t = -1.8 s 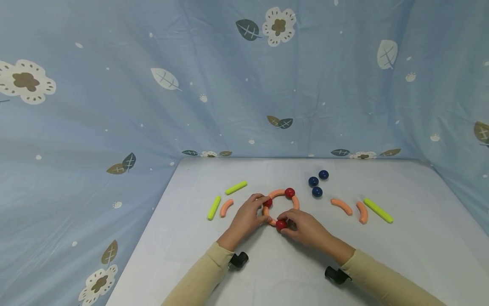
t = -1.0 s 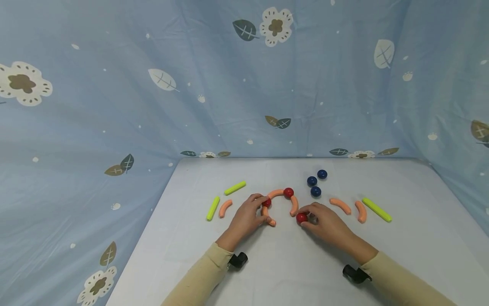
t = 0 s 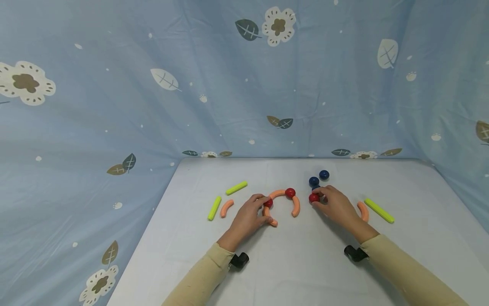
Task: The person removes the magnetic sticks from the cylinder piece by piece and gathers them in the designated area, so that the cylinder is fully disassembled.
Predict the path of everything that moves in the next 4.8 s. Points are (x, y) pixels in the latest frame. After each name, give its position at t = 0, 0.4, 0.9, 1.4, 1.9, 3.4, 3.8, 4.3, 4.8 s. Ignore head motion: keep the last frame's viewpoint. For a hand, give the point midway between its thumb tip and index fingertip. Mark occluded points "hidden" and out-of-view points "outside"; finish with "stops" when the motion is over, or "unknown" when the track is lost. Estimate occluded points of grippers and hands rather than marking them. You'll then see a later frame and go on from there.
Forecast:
red magnetic ball: (268, 202) (268, 202) (268, 204) (268, 210) stops
curved orange magnetic stick: (268, 217) (268, 217) (269, 219) (275, 225) (278, 228) (284, 229) (307, 223) (332, 221) (337, 220)
right hand: (314, 201) (314, 200) (313, 203) (307, 209) (296, 217) (285, 232) (308, 225) (332, 222) (338, 223)

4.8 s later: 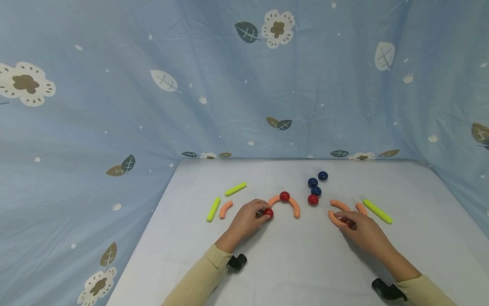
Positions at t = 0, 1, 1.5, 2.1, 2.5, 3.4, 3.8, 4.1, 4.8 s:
red magnetic ball: (284, 196) (279, 201) stops
red magnetic ball: (269, 213) (264, 219) (263, 222) stops
curved orange magnetic stick: (296, 207) (291, 211) (290, 210) (290, 210) (289, 210) (290, 211) (293, 214) (301, 217) (319, 220)
curved orange magnetic stick: (274, 201) (268, 206) (267, 207) (267, 207) (266, 210) (266, 210) hidden hidden hidden
left hand: (270, 215) (265, 222) (265, 212) (273, 201) stops
right hand: (337, 223) (316, 218) (306, 219) (292, 215) (286, 213) (287, 214) (290, 216) (300, 220) (317, 222)

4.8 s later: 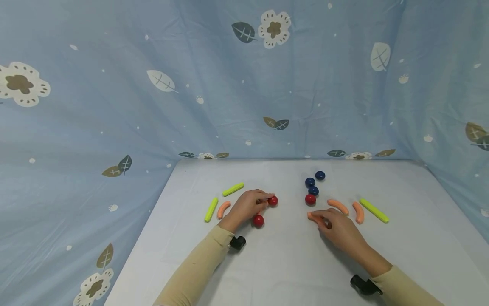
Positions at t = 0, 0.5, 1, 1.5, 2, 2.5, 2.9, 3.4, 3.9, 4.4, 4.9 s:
red magnetic ball: (273, 201) (271, 201) (270, 201) (270, 201) (270, 201) (270, 201) (273, 203) (280, 206) stops
left hand: (270, 202) (268, 202) (267, 201) (263, 202) (260, 205) (259, 207) (260, 209) (260, 212) stops
right hand: (314, 221) (323, 221) (321, 219) (307, 217) (289, 214) (272, 204) (268, 207) (276, 209) stops

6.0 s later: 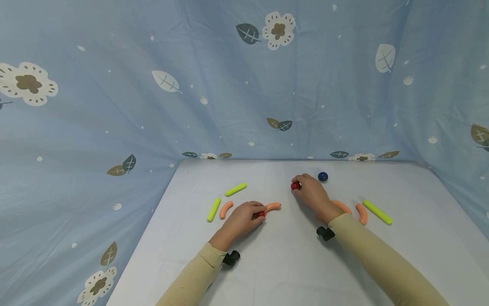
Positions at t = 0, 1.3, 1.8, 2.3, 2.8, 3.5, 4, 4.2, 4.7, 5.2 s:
curved orange magnetic stick: (273, 207) (272, 207) (275, 211) (273, 211) (272, 214) (275, 217) (294, 218) (304, 221) (315, 227) (316, 228)
right hand: (293, 188) (292, 192) (287, 200) (276, 212) (270, 216) (272, 219) (293, 222) (301, 223) (312, 230) (309, 226)

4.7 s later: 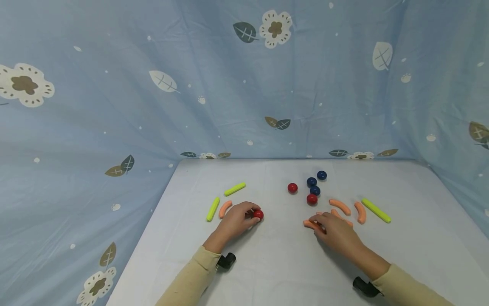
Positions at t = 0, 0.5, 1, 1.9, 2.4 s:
red magnetic ball: (258, 214) (259, 215) (254, 207) (243, 192) (243, 193)
left hand: (259, 217) (258, 217) (254, 210) (242, 193) (241, 193)
right hand: (311, 229) (308, 224) (296, 227) (275, 237) (276, 239)

